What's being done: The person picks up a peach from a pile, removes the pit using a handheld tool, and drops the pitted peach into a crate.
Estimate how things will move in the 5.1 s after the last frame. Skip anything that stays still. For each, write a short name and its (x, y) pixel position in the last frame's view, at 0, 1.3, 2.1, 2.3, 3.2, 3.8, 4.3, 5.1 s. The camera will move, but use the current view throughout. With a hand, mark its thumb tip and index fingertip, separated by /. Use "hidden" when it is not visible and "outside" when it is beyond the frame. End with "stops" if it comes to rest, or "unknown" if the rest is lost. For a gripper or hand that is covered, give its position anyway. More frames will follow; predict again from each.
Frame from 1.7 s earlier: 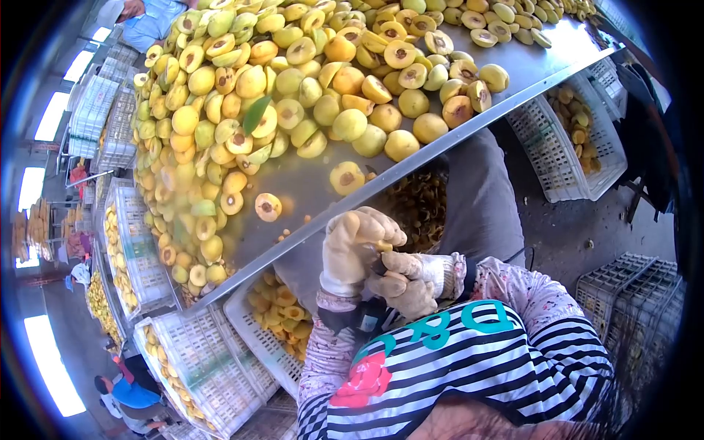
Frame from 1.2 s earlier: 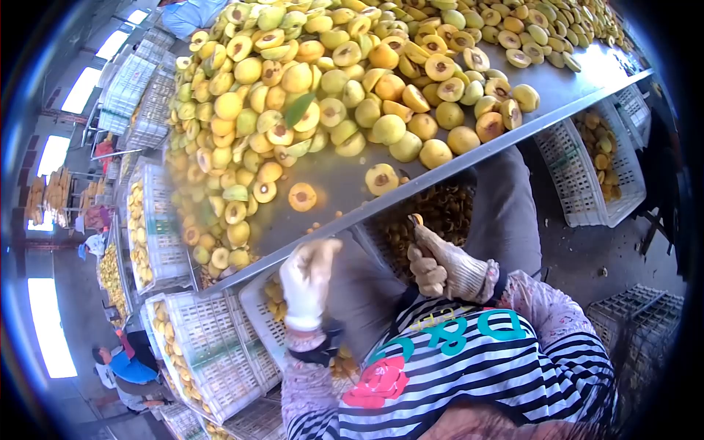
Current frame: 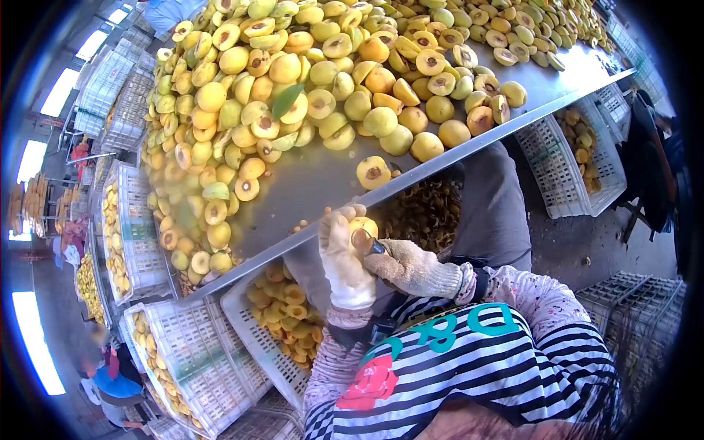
metal loop pitting tool: (372, 244) (366, 268) (422, 204) (427, 205) (377, 246) (384, 254) (379, 267) (372, 222)
orange-yellow peach half: (363, 230) (360, 244) hidden hidden hidden hidden hidden hidden
yellow peach half: (373, 172) (373, 172) (373, 172) (373, 172) (363, 229) (372, 239) (374, 246) (358, 251)
left hand: (334, 219)/(346, 212) (360, 222)/(384, 207) (316, 242)/(312, 237) (361, 181)/(350, 159) (346, 218)/(351, 202) (360, 237)/(366, 206) (367, 218)/(396, 217) (335, 231)/(338, 215)
right hand: (366, 263)/(366, 264) (373, 261)/(391, 295) (429, 213)/(429, 248) (429, 221)/(438, 251) (363, 263)/(370, 268) (373, 275)/(367, 272) (387, 267)/(405, 295) (363, 250)/(368, 246)

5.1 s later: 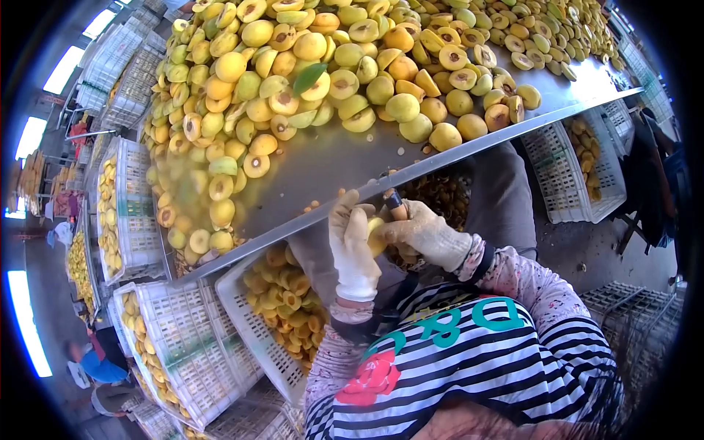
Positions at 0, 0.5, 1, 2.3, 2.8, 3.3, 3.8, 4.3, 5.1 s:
metal loop pitting tool: (394, 203) (401, 207) (401, 217) (409, 245) (424, 238) (449, 184) (413, 203) (370, 244) (392, 232)
yellow peach half: (256, 165) (256, 165) (297, 194) (412, 215) (442, 215) (401, 206) hidden hidden hidden
yellow peach half: hidden hidden hidden (271, 209) (271, 209) (271, 209) (261, 217) (353, 237) (387, 215)
left hand: (354, 211)/(357, 195) (250, 195)/(248, 180) (303, 192)/(295, 180) (399, 195)/(417, 177) (440, 201)/(458, 188) (379, 181)/(394, 167) (260, 217)/(245, 205) (326, 217)/(339, 210) (360, 187)/(378, 178)
right hand: (383, 232)/(388, 228) (399, 231)/(403, 232) (406, 233)/(405, 244) (413, 237)/(427, 272) (428, 243)/(438, 274) (449, 199)/(445, 232) (416, 209)/(414, 241) (369, 256)/(377, 275) (385, 251)/(383, 257)

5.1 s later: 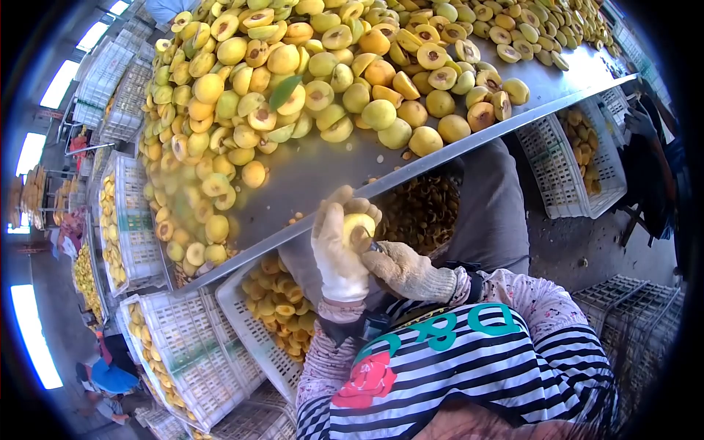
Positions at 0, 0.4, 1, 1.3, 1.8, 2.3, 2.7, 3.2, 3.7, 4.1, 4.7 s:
metal loop pitting tool: (370, 243) (378, 249) (378, 257) (375, 261) (372, 255) (359, 227) (377, 223) (358, 242) (365, 246) (370, 251) (379, 253)
yellow peach half: (359, 229) (367, 223) (369, 240) (370, 248) (343, 233) (294, 269) hidden hidden hidden hidden hidden
yellow peach half: hidden hidden hidden hidden hidden hidden hidden (333, 232) (351, 230) (363, 234) (344, 231)
left hand: (330, 204)/(349, 192) (347, 220)/(364, 199) (361, 236)/(368, 201) (368, 231)/(390, 210) (321, 208)/(337, 191) (290, 270)/(281, 252) (251, 188)/(241, 170) (305, 222)/(328, 201) (324, 214)/(341, 204) (351, 218)/(363, 202) (323, 204)/(344, 193)
right hand: (361, 263)/(364, 267) (373, 268)/(373, 283) (369, 276)/(368, 279) (369, 270)/(393, 286) (389, 254)/(383, 276) (362, 243)/(371, 263) (375, 242)/(386, 259) (359, 257)/(365, 271) (357, 263)/(361, 268) (360, 268)/(361, 266) (377, 256)/(396, 286)

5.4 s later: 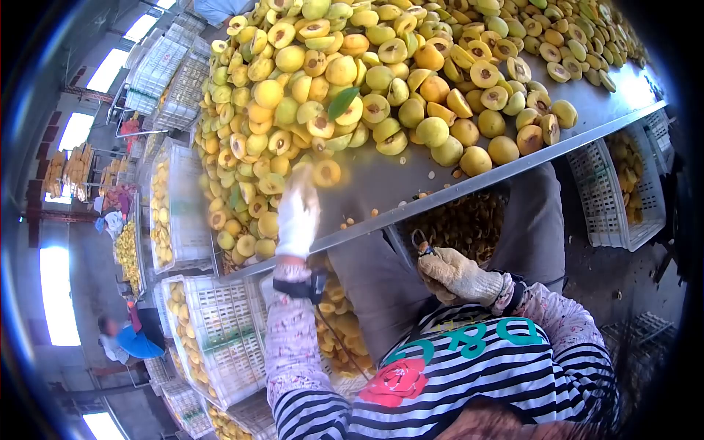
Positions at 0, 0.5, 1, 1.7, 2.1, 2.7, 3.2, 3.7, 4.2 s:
metal loop pitting tool: (422, 244) (401, 252) (397, 253) (408, 264) (403, 273) (427, 233) (439, 227) (405, 261) (402, 262)
orange-yellow peach half: (327, 173) (371, 232) (378, 245) (392, 253) hidden hidden hidden hidden hidden
yellow peach half: (305, 173) (305, 173) (305, 173) (305, 173) (305, 173) (305, 173) (310, 175) (393, 245) (386, 247)
left hand: (311, 192)/(309, 168) (371, 222)/(369, 212) (353, 228)/(373, 218) (377, 233)/(388, 214) (396, 247)/(414, 232) (318, 256)/(332, 252) (311, 179)/(304, 164) (368, 230)/(385, 225) (364, 233)/(386, 231)
right hand: (419, 265)/(433, 281) (403, 268)/(410, 289) (388, 268)/(393, 280) (397, 278)/(401, 286) (393, 286)/(414, 303) (431, 237)/(430, 269) (441, 239)/(441, 267) (398, 273)/(403, 288) (393, 275)/(404, 296)

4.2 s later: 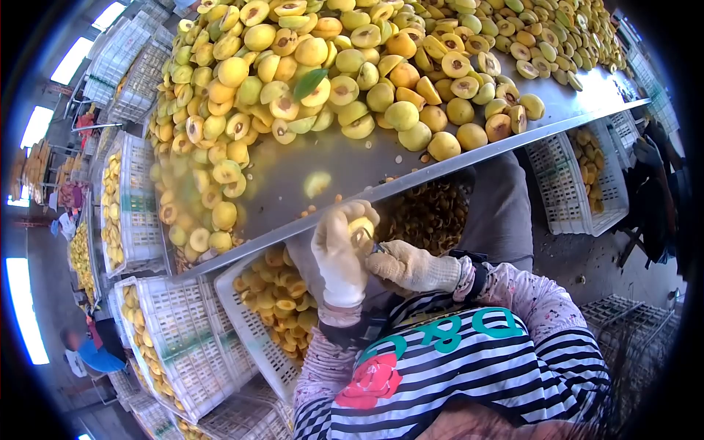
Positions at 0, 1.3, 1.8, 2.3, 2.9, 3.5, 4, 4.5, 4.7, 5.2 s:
metal loop pitting tool: (375, 246) (387, 251) (401, 245) (406, 272) (384, 227) (393, 233) (366, 244) (399, 263) (394, 238) (423, 212)
yellow peach half: (360, 230) (381, 232) (399, 224) (385, 249) hidden hidden hidden hidden hidden hidden
pale yellow-green peach piece: (317, 184) (317, 184) (317, 184) (317, 184) (317, 184) (301, 192) (349, 228) (359, 232) (338, 246) hidden
left hand: (337, 214)/(361, 212) (358, 195)/(389, 189) (387, 202)/(408, 199) (365, 216)/(387, 212) (273, 250)/(277, 246) (287, 183)/(312, 167) (322, 209)/(365, 215) (345, 203)/(377, 220) (327, 241)/(340, 242) (367, 129)/(373, 104)
right hand: (367, 261)/(379, 284) (402, 240)/(413, 280) (421, 234)/(435, 270) (423, 256)/(432, 303) (393, 238)/(396, 259) (396, 252)/(397, 264) (358, 262)/(362, 264) (405, 255)/(427, 289) (404, 241)/(414, 271) (426, 218)/(426, 250)

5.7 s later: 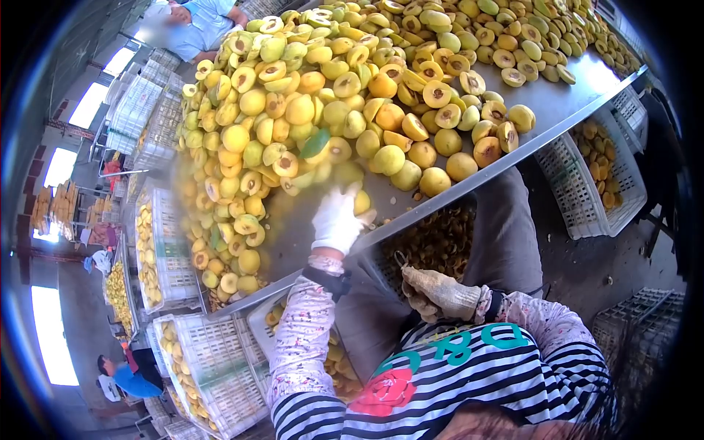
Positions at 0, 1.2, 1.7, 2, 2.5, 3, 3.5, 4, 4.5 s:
metal loop pitting tool: (401, 262) (380, 271) (384, 272) (388, 293) (378, 277) (372, 284) (377, 291) (366, 309) (396, 264)
yellow-green peach half: (359, 202) (355, 270) (361, 272) (372, 265) (360, 271) (358, 277) (357, 283) (354, 292) hidden
left hand: (369, 211)/(354, 186) (330, 265)/(346, 245) (344, 267)/(363, 253) (348, 248)/(370, 244) (326, 257)/(352, 247) (343, 282)/(358, 256) (348, 270)/(371, 260) (347, 276)/(371, 275) (305, 296)/(310, 293)
right hand: (405, 271)/(411, 296) (373, 284)/(382, 294) (371, 286)/(372, 263) (381, 304)/(383, 286) (371, 293)/(373, 290) (362, 298)/(374, 310) (365, 307)/(377, 305) (371, 302)/(385, 329) (397, 269)/(402, 296)

